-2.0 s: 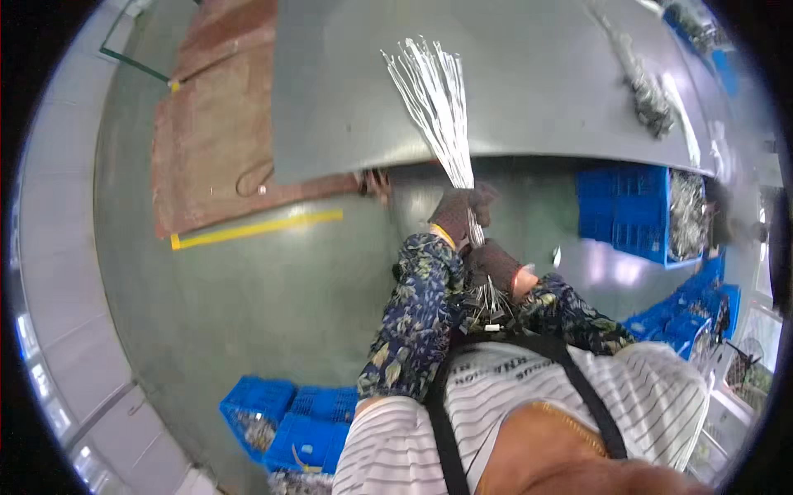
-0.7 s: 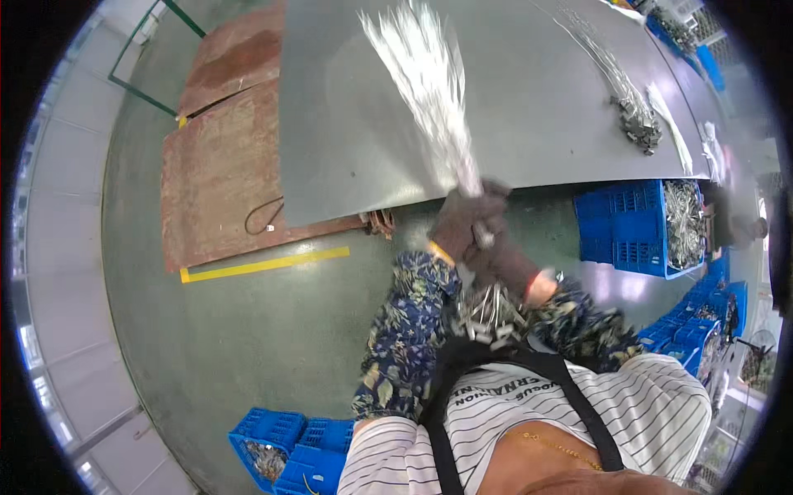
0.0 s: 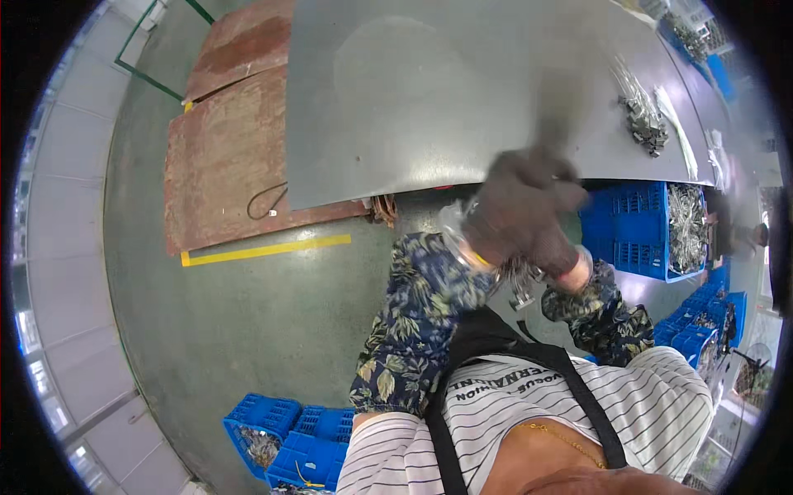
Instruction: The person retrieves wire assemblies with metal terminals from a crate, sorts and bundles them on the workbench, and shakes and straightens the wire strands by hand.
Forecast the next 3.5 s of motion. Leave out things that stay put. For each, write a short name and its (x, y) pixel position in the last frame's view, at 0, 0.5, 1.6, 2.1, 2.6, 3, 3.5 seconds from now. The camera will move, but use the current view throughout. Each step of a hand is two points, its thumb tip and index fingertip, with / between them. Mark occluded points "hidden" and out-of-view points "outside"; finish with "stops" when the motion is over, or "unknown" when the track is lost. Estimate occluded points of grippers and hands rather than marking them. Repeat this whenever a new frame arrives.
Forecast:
white wire bundle with metal terminals: (545, 155) (481, 137) (463, 174) (471, 199) (468, 210) (594, 193) (542, 159)
left hand: (559, 213)/(559, 191) (522, 187)/(525, 177) (504, 204)/(506, 205) (505, 223)/(501, 230) (497, 226)/(497, 219) (566, 182)/(550, 176) (567, 198)/(561, 192)
right hand: (487, 230)/(481, 196) (475, 242)/(468, 228) (480, 256)/(477, 246) (480, 271)/(478, 259) (472, 286)/(473, 286) (479, 237)/(474, 226) (483, 236)/(480, 216)

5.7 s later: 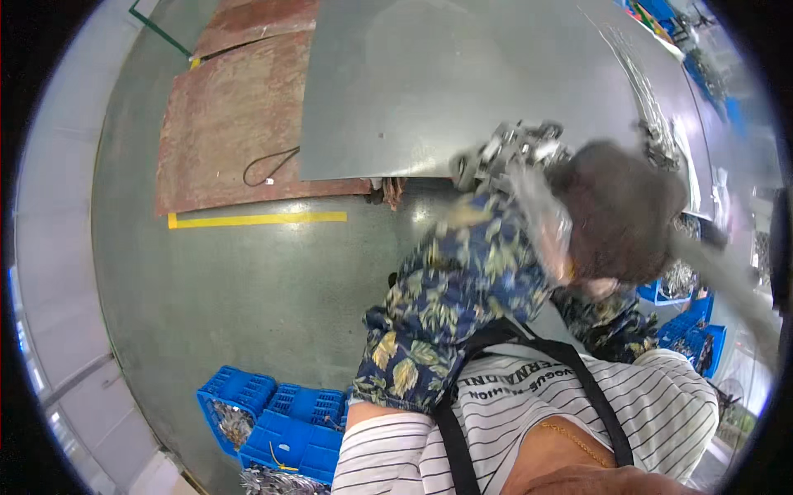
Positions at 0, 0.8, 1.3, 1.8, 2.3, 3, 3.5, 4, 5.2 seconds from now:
white wire bundle with metal terminals: (644, 229) (667, 202) (446, 183) (499, 106) (534, 73) (597, 58) stops
white wire bundle with metal terminals: hidden hidden hidden hidden hidden hidden (648, 232) (681, 228) (660, 170)
left hand: (622, 224)/(622, 199) (632, 226)/(629, 206) (480, 235)/(484, 226) (531, 120)/(535, 133) (548, 85)/(543, 87) (614, 54)/(602, 37) (627, 176)/(623, 168) (647, 205)/(638, 198) (656, 180)/(659, 170)
right hand: (526, 222)/(517, 203) (505, 236)/(498, 217) (449, 271)/(449, 247) (589, 204)/(595, 188) (570, 221)/(566, 218) (634, 212)/(637, 217) (645, 234)/(647, 238) (675, 237)/(674, 234) (659, 200)/(662, 185)

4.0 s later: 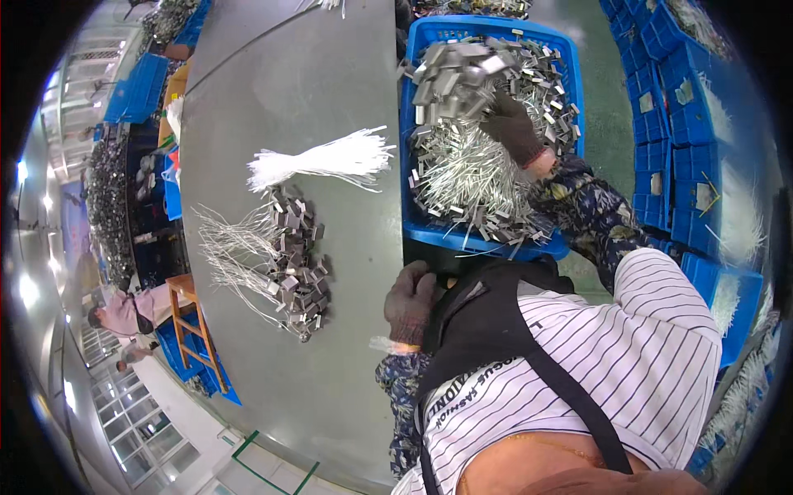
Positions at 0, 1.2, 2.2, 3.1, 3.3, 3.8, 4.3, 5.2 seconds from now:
white wire bundle with metal terminals: (468, 93) (377, 221) (265, 374) (359, 361) (375, 366) (412, 341) (421, 381) (430, 400)
white wire bundle with metal terminals: hidden hidden hidden (533, 146) (533, 145) (435, 188) (341, 235) (329, 286)
left hand: (430, 277)/(423, 268) (393, 230)/(376, 216) (252, 344)/(245, 330) (335, 372)/(329, 364) (348, 375)/(345, 365) (412, 346)/(393, 333) (412, 371)/(382, 370) (397, 364)/(373, 371)
right hand: (485, 117)/(480, 110) (422, 232)/(399, 198) (508, 168)/(498, 134) (549, 144)/(536, 137) (546, 139)/(537, 133) (573, 49)/(551, 31) (340, 226)/(323, 220) (423, 369)/(397, 371)

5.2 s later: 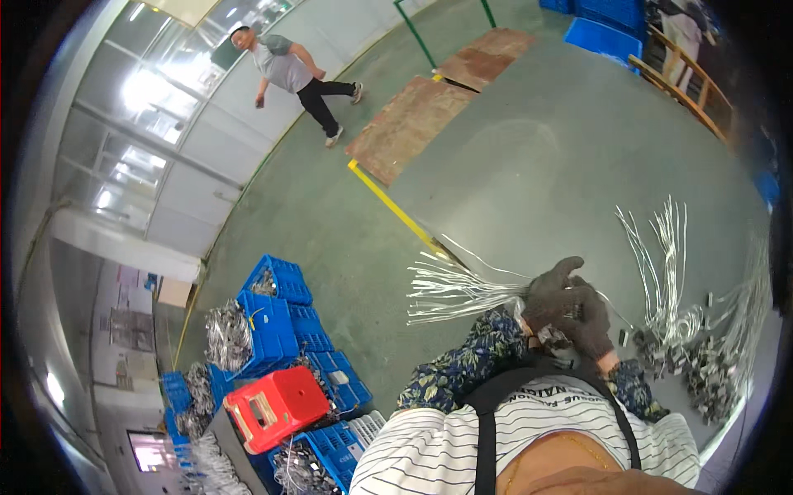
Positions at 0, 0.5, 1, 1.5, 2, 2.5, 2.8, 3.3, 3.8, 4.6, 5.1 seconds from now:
white wire bundle with metal terminals: (514, 297) (508, 293) (440, 337) (506, 316) (508, 302) (511, 322) (492, 316) (474, 358) (436, 357) (396, 346) (426, 371)
left hand: (580, 302)/(578, 266) (564, 290)/(545, 246) (427, 352)/(426, 341) (490, 326)/(484, 323) (521, 345)/(488, 322) (540, 309)/(533, 310) (494, 303)/(494, 293) (481, 342)/(478, 334) (438, 348)/(435, 350) (402, 343)/(400, 338) (436, 358)/(435, 356)
right hand: (556, 319)/(566, 289) (557, 289)/(554, 266) (458, 345)/(444, 336) (533, 317)/(518, 310) (526, 305)/(513, 308) (529, 331)/(520, 313) (501, 321)/(492, 299) (473, 354)/(471, 352) (457, 363)/(457, 355) (453, 322)/(452, 316) (433, 358)/(429, 356)

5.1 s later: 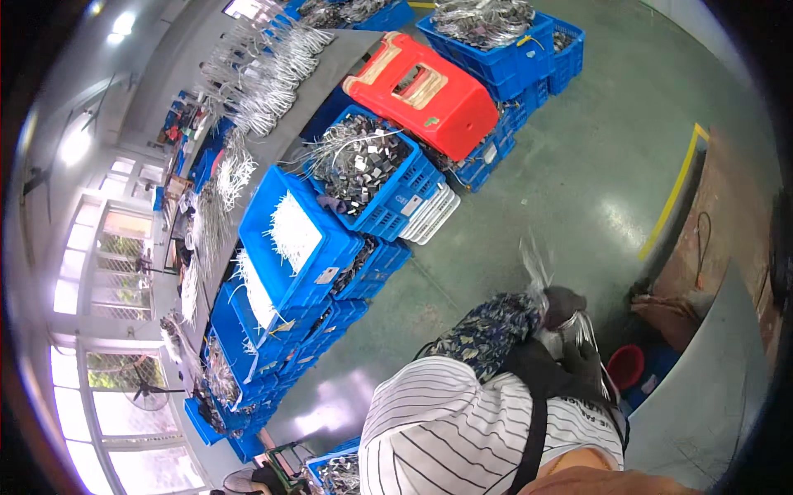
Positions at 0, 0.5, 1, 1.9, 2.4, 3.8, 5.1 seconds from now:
white wire bundle with metal terminals: (564, 309) (559, 290) (611, 274) (572, 312) (645, 353) (591, 447) (572, 459)
left hand: (575, 315)/(575, 310) (564, 279)/(564, 266) (615, 289)/(612, 282) (534, 260)/(532, 255) (574, 358)/(578, 348) (534, 364)/(529, 368) (560, 398)/(560, 387)
right hand: (587, 331)/(588, 324) (572, 358)/(582, 359) (600, 300)/(609, 294) (589, 371)/(596, 370) (652, 347)/(652, 310) outside (584, 454)/(588, 453)

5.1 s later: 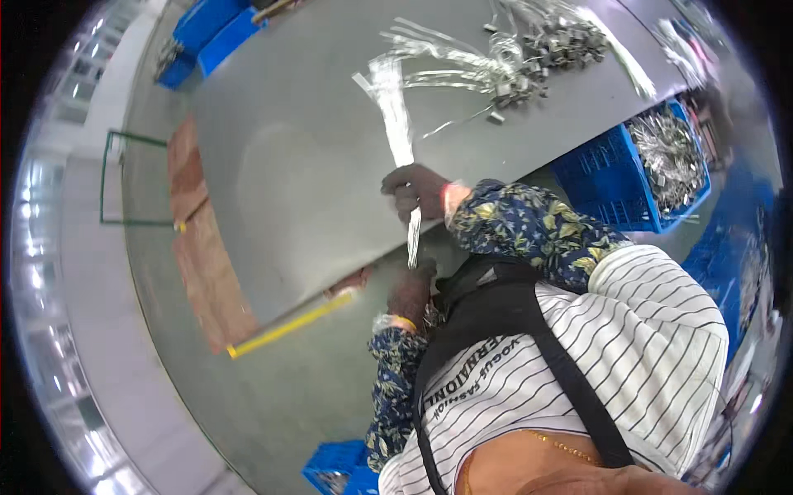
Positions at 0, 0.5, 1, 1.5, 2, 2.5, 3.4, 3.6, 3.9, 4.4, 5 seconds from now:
white wire bundle with metal terminals: (409, 198) (283, 198) (266, 227) stops
white wire bundle with metal terminals: (477, 72) (477, 72) (435, 109) (427, 119) (411, 121) (412, 127) (344, 284) (339, 328) (399, 304) (402, 241) (376, 253)
left hand: (427, 265)/(426, 273) (316, 231)/(322, 242) (326, 215)/(295, 203) (433, 137)/(431, 120) (430, 145)/(423, 131) (435, 153)/(410, 113) (356, 231)/(312, 250) (370, 281)/(340, 292) (388, 268)/(370, 272) (412, 249)/(416, 248) (427, 230)/(415, 239)
right hand: (392, 187)/(387, 188) (446, 149)/(442, 131) (472, 93)/(451, 65) (466, 115)/(443, 92) (449, 142)/(436, 123) (444, 159)/(436, 131) (378, 241)/(345, 231) (360, 250)/(345, 257) (393, 237)/(381, 246) (399, 177)/(390, 199) (370, 202)/(372, 217)

